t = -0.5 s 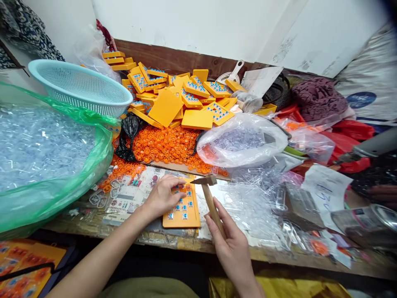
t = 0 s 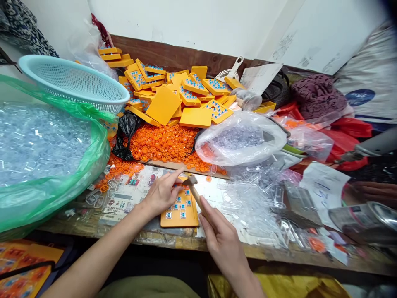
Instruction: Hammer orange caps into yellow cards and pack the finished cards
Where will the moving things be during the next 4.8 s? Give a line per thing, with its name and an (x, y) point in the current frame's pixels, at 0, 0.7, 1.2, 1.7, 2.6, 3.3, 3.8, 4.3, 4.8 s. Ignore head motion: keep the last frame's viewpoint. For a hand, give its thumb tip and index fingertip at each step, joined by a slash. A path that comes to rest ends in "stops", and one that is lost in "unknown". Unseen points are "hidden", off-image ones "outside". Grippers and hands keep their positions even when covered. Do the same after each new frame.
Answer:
small hammer with wooden handle: (198, 201) (203, 197) (220, 207) (217, 208) (196, 196) (223, 207) (220, 208) (184, 195) (185, 196)
left hand: (179, 186)/(184, 168) (180, 187)/(183, 165) (188, 168)/(192, 167) (183, 169)/(187, 166) (173, 187)/(178, 168) (192, 168)/(197, 168) (174, 176)/(179, 168) (166, 185)/(174, 167) (164, 186)/(174, 166)
right hand: (204, 216)/(200, 195) (206, 214)/(202, 192) (213, 213)/(222, 196) (212, 213)/(218, 197) (200, 212)/(195, 189) (216, 211)/(225, 196) (213, 211)/(219, 193) (194, 212)/(186, 190) (195, 213)/(189, 190)

